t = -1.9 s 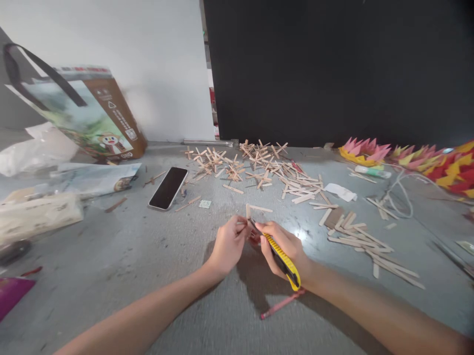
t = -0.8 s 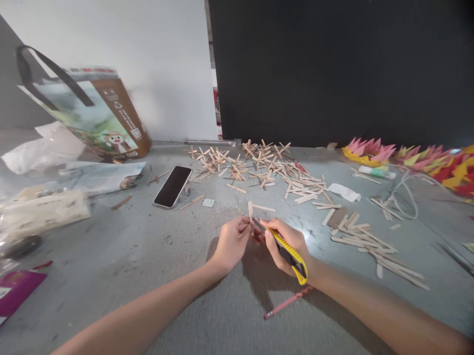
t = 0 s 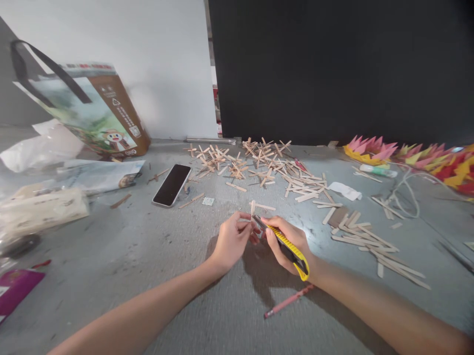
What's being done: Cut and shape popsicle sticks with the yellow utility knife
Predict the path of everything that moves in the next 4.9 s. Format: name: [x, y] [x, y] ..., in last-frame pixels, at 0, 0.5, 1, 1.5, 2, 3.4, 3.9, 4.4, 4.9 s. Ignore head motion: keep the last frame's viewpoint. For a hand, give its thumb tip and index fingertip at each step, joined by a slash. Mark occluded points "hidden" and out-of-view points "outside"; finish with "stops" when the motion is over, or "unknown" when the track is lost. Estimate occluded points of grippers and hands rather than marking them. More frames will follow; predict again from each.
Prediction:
yellow utility knife: [287, 248] [289, 248] [294, 235] [294, 244] [291, 248] [297, 236] [287, 235] [299, 227] [297, 248]
wooden popsicle stick: [252, 214] [253, 215] [253, 217] [254, 216] [253, 216] hidden [258, 229] [260, 217] [257, 216]
pink pencil: [288, 302] [288, 302] [288, 302] [288, 302] [288, 302] [288, 302] [288, 302] [288, 302] [287, 287]
right hand: [269, 232]/[261, 225] [269, 231]/[263, 226] [274, 225]/[265, 223] [274, 230]/[266, 223] [270, 233]/[263, 226] [278, 224]/[272, 216] [264, 231]/[263, 219] [281, 214]/[279, 205] [277, 233]/[269, 222]

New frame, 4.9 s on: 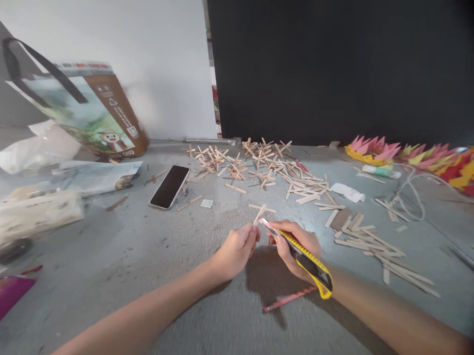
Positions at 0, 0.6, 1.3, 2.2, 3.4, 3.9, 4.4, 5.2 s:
yellow utility knife: [299, 254] [294, 258] [294, 256] [294, 245] [290, 251] [312, 235] [277, 248] [269, 245]
pink pencil: [290, 299] [290, 302] [290, 322] [298, 331] [301, 332] stops
left hand: [258, 228]/[256, 245] [256, 227]/[251, 243] [254, 225]/[252, 242] [254, 221]/[253, 237] [253, 222]/[253, 240] [254, 220]/[251, 237] [260, 232]/[258, 247] [259, 237]/[255, 249]
right hand: [278, 238]/[270, 226] [272, 241]/[266, 227] [272, 237]/[266, 229] [272, 227]/[266, 223] [267, 234]/[263, 227] [290, 218]/[275, 216] [267, 232]/[257, 225] [265, 232]/[261, 232]

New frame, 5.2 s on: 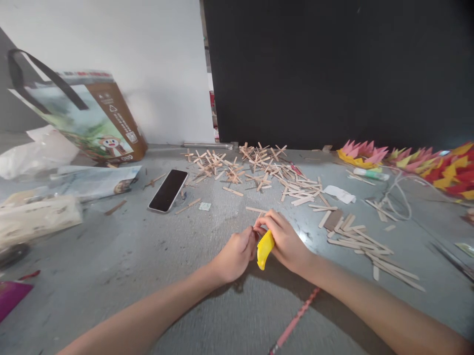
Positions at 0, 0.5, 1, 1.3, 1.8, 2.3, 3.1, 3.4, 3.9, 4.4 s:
yellow utility knife: [265, 246] [262, 246] [261, 247] [262, 260] [272, 250] [273, 245] [266, 248] [268, 260] [283, 235] [276, 243]
wooden popsicle stick: [254, 227] [254, 229] [253, 230] [235, 215] [253, 219] [254, 222] [256, 224] [244, 214] [256, 223] [247, 218]
left hand: [256, 238]/[252, 250] [257, 244]/[253, 251] [259, 250]/[255, 252] [242, 223]/[241, 236] [253, 228]/[251, 245] [255, 230]/[252, 247] [256, 236]/[254, 249] [246, 221]/[250, 235] [252, 230]/[260, 227] [247, 219]/[248, 220]
right hand: [262, 233]/[257, 233] [264, 236]/[260, 237] [264, 235]/[258, 235] [259, 239]/[257, 244] [264, 234]/[255, 220] [262, 233]/[254, 229] [262, 239]/[261, 239] [259, 239]/[255, 243] [267, 222]/[263, 226] [264, 229]/[259, 226]

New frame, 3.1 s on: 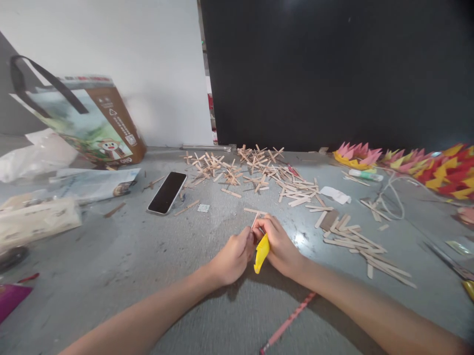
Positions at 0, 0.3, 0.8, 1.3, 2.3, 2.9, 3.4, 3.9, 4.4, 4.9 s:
yellow utility knife: [263, 248] [265, 259] [279, 235] [273, 242] [305, 254] [284, 254] [279, 248] [278, 242] [289, 247] [283, 251]
wooden popsicle stick: [253, 225] [242, 215] [254, 224] [245, 219] [237, 219] [242, 223] [245, 225] [246, 225] [252, 225] [249, 218]
left hand: [254, 236]/[251, 250] [244, 222]/[247, 235] [250, 230]/[258, 228] [245, 220]/[245, 220] [251, 223]/[245, 218] [255, 231]/[244, 212] [245, 218]/[243, 224] [248, 222]/[247, 227] [248, 221]/[252, 226] [244, 219]/[246, 234]
right hand: [259, 239]/[258, 239] [256, 240]/[253, 243] [264, 223]/[260, 226] [261, 230]/[256, 226] [299, 248]/[276, 236] [264, 247]/[259, 233] [264, 236]/[253, 223] [265, 229]/[256, 218] [274, 235]/[268, 219] [266, 239]/[260, 229]

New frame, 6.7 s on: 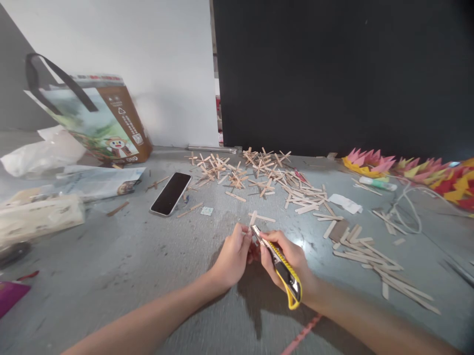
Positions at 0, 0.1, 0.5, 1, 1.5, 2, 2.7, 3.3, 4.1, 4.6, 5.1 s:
yellow utility knife: [281, 266] [280, 266] [294, 257] [302, 248] [300, 236] [301, 239] [289, 242] [293, 246] [279, 255] [272, 253] [269, 253]
wooden popsicle stick: [251, 225] [251, 225] [254, 226] [257, 227] [257, 225] [254, 227] [262, 232] [259, 233] [259, 238] stops
pink pencil: [302, 334] [302, 334] [302, 334] [302, 334] [302, 334] [302, 334] [302, 334] [302, 334] [302, 334] [301, 348] [299, 351]
left hand: [253, 231]/[252, 239] [253, 231]/[251, 239] [254, 232]/[256, 241] [256, 233]/[257, 241] [257, 231]/[256, 238] [256, 231]/[256, 237] [260, 236]/[263, 241] [258, 235]/[260, 244] [257, 241]/[259, 250] [258, 240]/[261, 251] [258, 239]/[256, 254]
right hand: [262, 251]/[261, 241] [261, 252]/[260, 242] [273, 243]/[268, 238] [280, 236]/[273, 236] [283, 229]/[274, 227] [284, 228]/[280, 221] [271, 232]/[270, 224] [278, 230]/[276, 214] [267, 239]/[261, 237] [271, 244]/[262, 241] [274, 246]/[263, 243]

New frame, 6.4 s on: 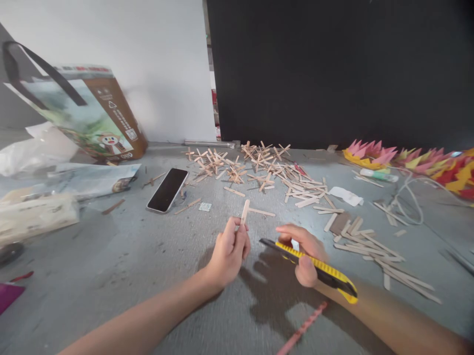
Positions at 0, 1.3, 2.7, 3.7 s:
yellow utility knife: [313, 267] [296, 273] [291, 274] [285, 271]
wooden popsicle stick: [244, 215] [253, 221] [256, 222] [249, 217]
pink pencil: [302, 330] [297, 338] [294, 343] [297, 339]
left hand: [243, 225]/[244, 235] [249, 232]/[249, 248] [252, 232]/[251, 247] [249, 225]/[248, 242]
right hand: [294, 253]/[277, 234] [268, 252]/[265, 241] [267, 251]/[263, 241] [264, 249]/[261, 237]

